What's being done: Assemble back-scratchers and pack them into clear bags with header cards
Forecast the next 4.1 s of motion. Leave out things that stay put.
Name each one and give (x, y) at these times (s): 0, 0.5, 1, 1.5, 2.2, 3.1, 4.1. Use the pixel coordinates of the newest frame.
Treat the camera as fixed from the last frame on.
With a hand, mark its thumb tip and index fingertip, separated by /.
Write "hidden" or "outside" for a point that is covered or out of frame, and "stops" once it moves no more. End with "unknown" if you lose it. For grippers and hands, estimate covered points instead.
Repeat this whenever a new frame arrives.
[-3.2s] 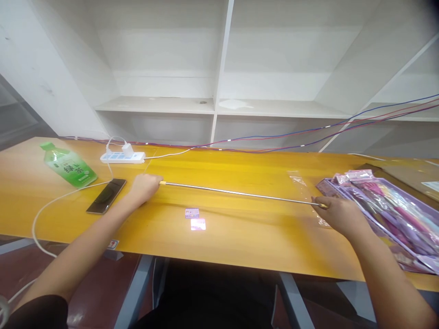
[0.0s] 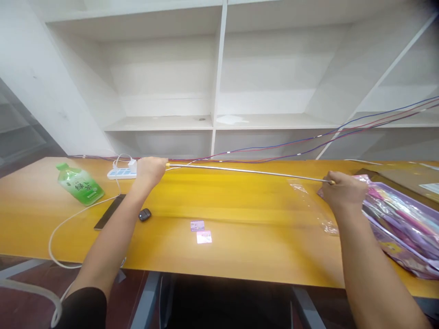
yellow telescopic back-scratcher: (246, 171) (217, 195) (216, 197) (215, 194) (224, 198) (214, 198) (219, 195)
left hand: (163, 165)/(165, 168) (203, 198)/(203, 200) (206, 198)/(204, 201) (192, 195)/(190, 197) (156, 194)/(157, 194) (203, 200)/(202, 202) (212, 199)/(210, 203)
right hand: (326, 180)/(326, 185) (227, 195)/(226, 198) (229, 195)/(227, 200) (242, 194)/(240, 197) (303, 200)/(306, 209) (224, 198)/(224, 201) unknown

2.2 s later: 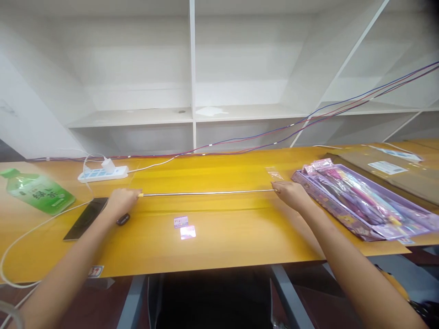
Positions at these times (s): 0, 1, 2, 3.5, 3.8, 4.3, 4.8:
yellow telescopic back-scratcher: (206, 193) (196, 194) (201, 190) (217, 175) (206, 179) (199, 191) (199, 192)
clear plastic bag: (280, 183) (280, 183) hidden (185, 187) (167, 182) (159, 180) (159, 180)
left hand: (135, 196)/(137, 196) (185, 197)/(184, 199) (194, 195)/(193, 199) (201, 202)/(199, 194) (189, 191)/(184, 179) (179, 186)/(173, 172) (180, 185)/(175, 171)
right hand: (277, 187)/(280, 195) (206, 193)/(206, 195) unknown

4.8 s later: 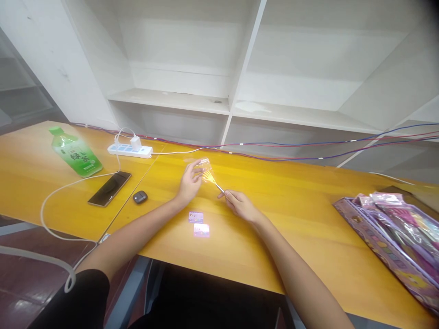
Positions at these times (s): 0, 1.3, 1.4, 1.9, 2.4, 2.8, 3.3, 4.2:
yellow telescopic back-scratcher: (222, 190) (221, 189) (221, 189) (217, 190) (215, 189) (202, 178) (206, 179) (208, 182)
clear plastic bag: (202, 168) (204, 171) (204, 171) (203, 171) (200, 170) (188, 166) (201, 173) (206, 180)
left hand: (203, 177)/(201, 161) (209, 182)/(205, 166) (210, 182)/(205, 166) (209, 183)/(204, 165) (209, 190)/(213, 178) (199, 176)/(196, 166) (210, 192)/(214, 180) (216, 195)/(217, 187)
right hand: (225, 191)/(219, 199) (225, 191)/(218, 197) (224, 191)/(217, 197) (219, 191)/(215, 192) (218, 194)/(219, 184) (220, 193)/(220, 191) (217, 197)/(219, 197) (226, 194)/(221, 197)

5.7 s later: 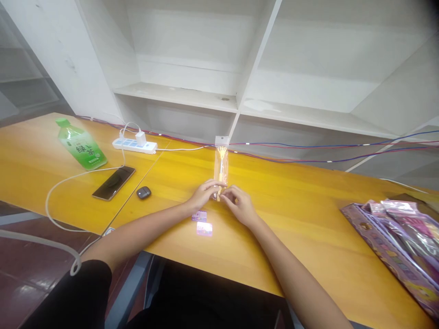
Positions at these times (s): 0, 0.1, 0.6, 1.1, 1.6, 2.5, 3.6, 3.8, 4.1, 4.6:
left hand: (220, 188)/(227, 186) (221, 191)/(227, 187) (223, 197)/(228, 185) (223, 195)/(226, 183) (224, 196)/(228, 184) (227, 198)/(230, 185) stops
right hand: (222, 196)/(223, 198) (222, 195)/(223, 197) (225, 192)/(225, 190) (227, 191)/(226, 191) (225, 191)/(229, 200) (226, 192)/(229, 203) stops

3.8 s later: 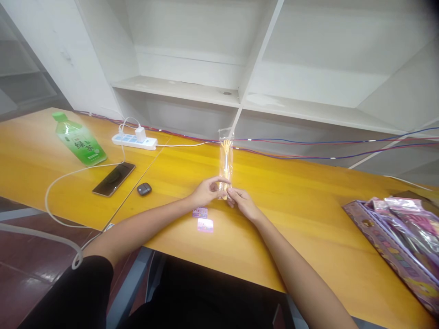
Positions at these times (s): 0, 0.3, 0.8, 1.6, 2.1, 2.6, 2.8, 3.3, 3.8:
yellow telescopic back-scratcher: (226, 169) (227, 170) (227, 171) (227, 210) (226, 214) (225, 217) (225, 221) (223, 222) (221, 219)
clear plastic bag: (226, 164) (227, 166) (227, 165) (227, 205) (225, 211) (225, 215) (224, 216) (222, 217) (220, 214)
left hand: (230, 193)/(229, 184) (230, 194)/(228, 186) (230, 196)/(228, 188) (224, 187)/(228, 182) (222, 184)/(225, 177) (217, 179)/(220, 171) (219, 181)/(221, 169) (219, 183)/(221, 168) (222, 185)/(220, 163)
right hand: (228, 189)/(232, 202) (227, 191)/(231, 203) (230, 188)/(232, 200) (225, 196)/(224, 198) (222, 205)/(221, 205) (220, 210)/(219, 209) (220, 213)/(218, 211) (222, 195)/(218, 197) (204, 216)/(200, 204)

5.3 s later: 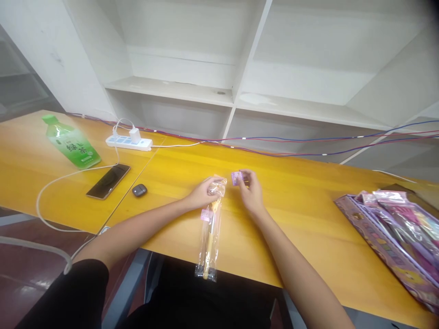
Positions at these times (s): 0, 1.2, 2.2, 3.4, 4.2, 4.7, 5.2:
purple header card: (237, 178) (223, 189) (221, 191) (223, 190) (220, 181) stops
left hand: (220, 197)/(224, 180) (219, 187)/(226, 182) (216, 183)/(224, 179) (225, 195)/(224, 183) (219, 182)/(215, 182) (220, 184)/(211, 183) (218, 184)/(211, 183)
right hand: (238, 176)/(239, 172) (226, 183)/(226, 184) (228, 183)/(222, 186) (228, 184)/(225, 185) (230, 187)/(220, 189) stops

